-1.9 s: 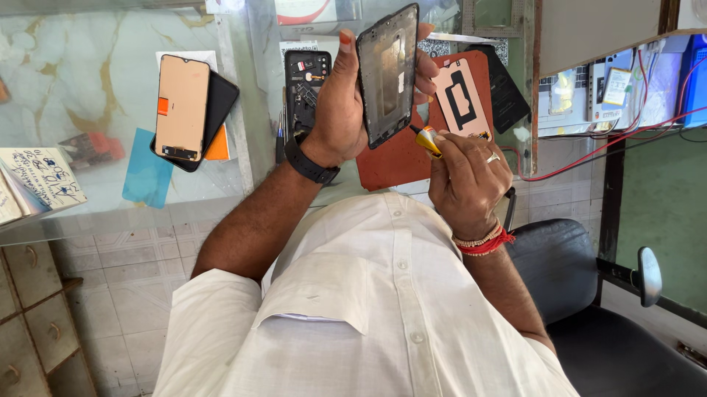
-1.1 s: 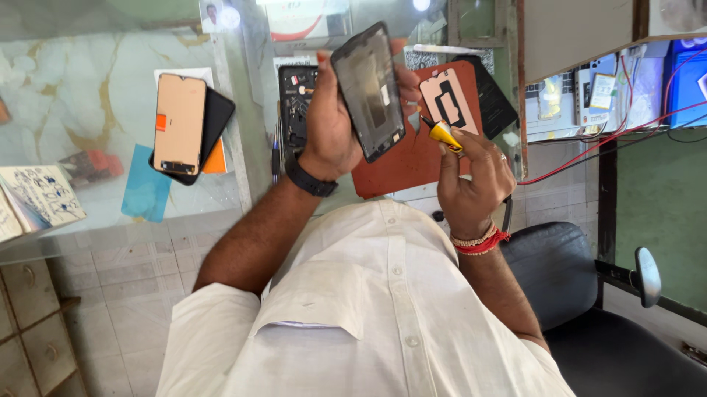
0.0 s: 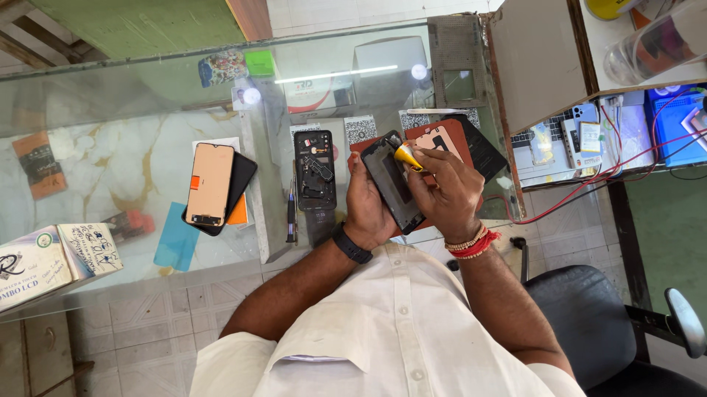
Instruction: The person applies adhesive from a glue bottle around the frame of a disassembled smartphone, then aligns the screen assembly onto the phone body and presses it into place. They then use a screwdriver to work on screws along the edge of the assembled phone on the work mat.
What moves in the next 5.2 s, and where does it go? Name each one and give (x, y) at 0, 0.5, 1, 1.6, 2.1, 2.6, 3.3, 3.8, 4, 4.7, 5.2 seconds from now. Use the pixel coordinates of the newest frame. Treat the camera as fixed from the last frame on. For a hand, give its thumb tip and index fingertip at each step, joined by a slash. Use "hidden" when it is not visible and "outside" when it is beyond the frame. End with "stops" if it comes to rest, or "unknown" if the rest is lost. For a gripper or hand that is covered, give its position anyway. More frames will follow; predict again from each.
left hand: (353, 156)/(393, 142) (356, 154)/(399, 141) (355, 150)/(399, 139) (355, 150)/(401, 138) (357, 151)/(401, 139) (355, 150)/(402, 138) (356, 151)/(402, 139) (358, 154)/(405, 144) (358, 156)/(406, 146) stops

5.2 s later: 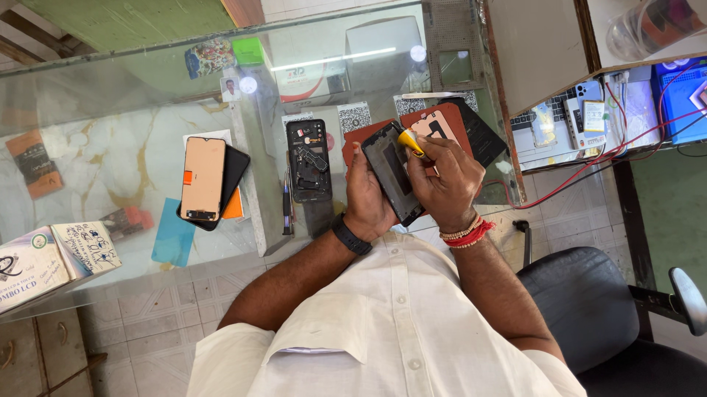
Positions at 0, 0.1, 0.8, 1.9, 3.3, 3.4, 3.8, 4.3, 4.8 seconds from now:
left hand: (350, 145)/(401, 136) (351, 146)/(400, 135) (352, 149)/(395, 136) (350, 152)/(400, 139) (353, 158)/(392, 139) (353, 159)/(393, 140) (349, 155)/(386, 134) (345, 157)/(390, 132) (348, 157)/(393, 136)
right hand: (412, 148)/(420, 140) (411, 148)/(420, 141) (412, 147)/(421, 141) (411, 150)/(422, 146) (402, 154)/(415, 151) stops

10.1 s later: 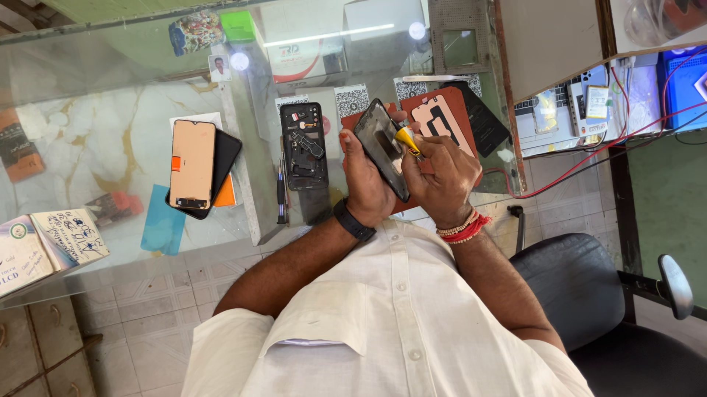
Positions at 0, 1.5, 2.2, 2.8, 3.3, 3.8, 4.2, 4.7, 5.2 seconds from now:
yellow glue tube: (407, 139) (406, 145) (406, 149) (409, 153) (412, 158) (414, 163) (416, 165) (419, 168) (420, 170)
left hand: (338, 136)/(387, 107) (333, 135)/(383, 109) (330, 137)/(381, 111) (328, 137)/(379, 110) (330, 139)/(380, 115) (330, 143)/(380, 120) stops
right hand: (409, 146)/(420, 142) (406, 152)/(418, 150) (407, 155)/(419, 155) (407, 157)/(419, 155) (411, 164)/(422, 161) (413, 170)/(424, 166) (415, 171)/(427, 169) (417, 173)/(428, 172) (420, 176)/(429, 174)

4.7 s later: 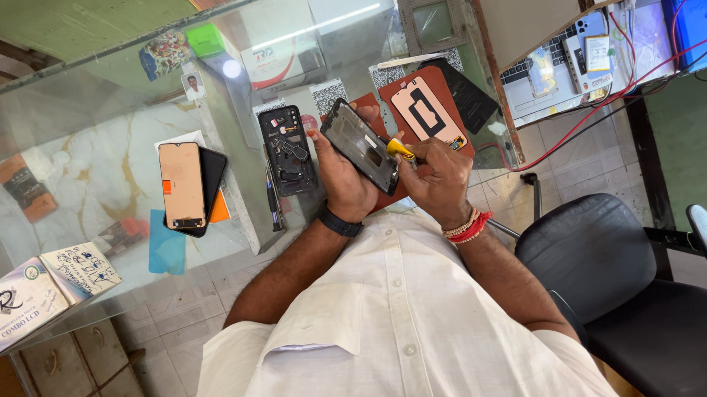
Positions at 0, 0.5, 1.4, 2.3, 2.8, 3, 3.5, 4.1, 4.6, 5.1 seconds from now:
yellow glue tube: (400, 149) (402, 151) (407, 153) (410, 154) (411, 154) (411, 154) (411, 155) (412, 158) (414, 160) (415, 163)
right hand: (400, 154)/(409, 152) (403, 158)/(412, 154) (407, 158)/(416, 155) (409, 161)/(420, 157) (411, 161)/(421, 157) (411, 160)/(421, 158) (411, 161)/(421, 159) (412, 164)/(422, 163) (416, 166)/(423, 163) (417, 168)/(423, 163)

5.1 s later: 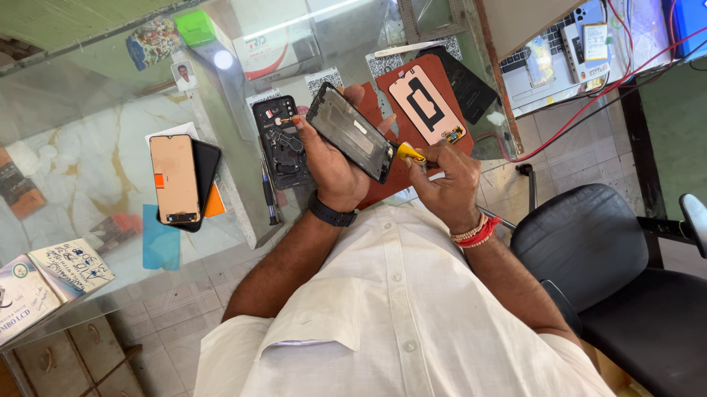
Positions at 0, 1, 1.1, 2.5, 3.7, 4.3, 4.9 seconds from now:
black smartphone frame: (350, 132) (350, 131) (349, 131) (349, 131) (350, 131) (349, 130) (314, 132)
yellow glue tube: (410, 152) (412, 153) (412, 153) (415, 155) (416, 157) (416, 161) (454, 156)
left hand: (293, 122)/(338, 91) (294, 121)/(340, 89) (294, 121)/(340, 89) (294, 122)/(339, 87) (295, 128)/(341, 88) (295, 127)/(340, 87) (244, 123)/(297, 85)
right hand: (412, 157)/(417, 153) (414, 158)/(423, 156) (414, 159)/(421, 154) (415, 160)/(424, 156) (416, 162)/(425, 158) (417, 164)/(427, 163) (456, 158)/(452, 148)

